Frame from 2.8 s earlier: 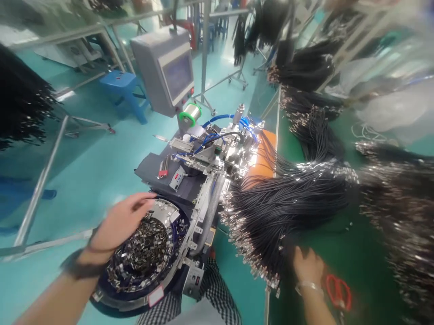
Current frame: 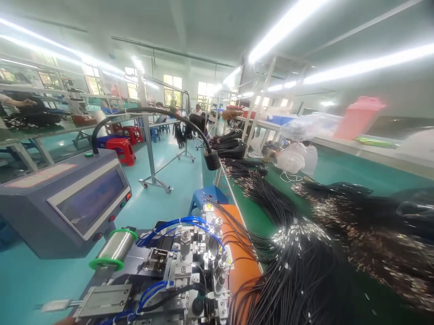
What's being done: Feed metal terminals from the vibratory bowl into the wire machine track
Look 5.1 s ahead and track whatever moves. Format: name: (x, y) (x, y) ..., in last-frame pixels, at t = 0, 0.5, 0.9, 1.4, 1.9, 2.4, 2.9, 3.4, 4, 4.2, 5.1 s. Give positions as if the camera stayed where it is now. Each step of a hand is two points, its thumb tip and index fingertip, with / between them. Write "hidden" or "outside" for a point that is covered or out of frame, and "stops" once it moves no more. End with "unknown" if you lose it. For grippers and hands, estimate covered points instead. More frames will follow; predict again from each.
thin metal tweezers: hidden hidden hidden (171, 320) (176, 317) (182, 314) (180, 310) (165, 309) (172, 319) (174, 321) outside

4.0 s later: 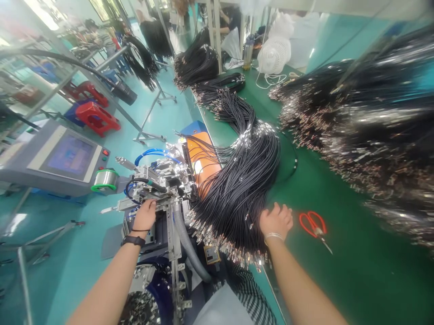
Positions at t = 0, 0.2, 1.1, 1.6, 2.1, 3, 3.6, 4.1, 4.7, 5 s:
thin metal tweezers: (158, 201) (159, 202) (160, 205) (160, 206) (148, 233) (167, 205) hidden hidden hidden hidden
left hand: (154, 202)/(158, 201) (154, 199)/(157, 201) (159, 205)/(157, 203) (159, 204)/(159, 203) (154, 226)/(158, 224) (167, 209)/(170, 203) (166, 209)/(170, 205) stops

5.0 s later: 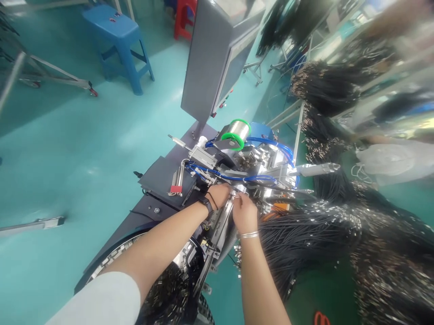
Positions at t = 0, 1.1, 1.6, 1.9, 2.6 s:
right hand: (238, 197)/(234, 195) (236, 201)/(234, 198) (240, 197)/(239, 193) (238, 196)/(237, 198) (243, 194)/(243, 200)

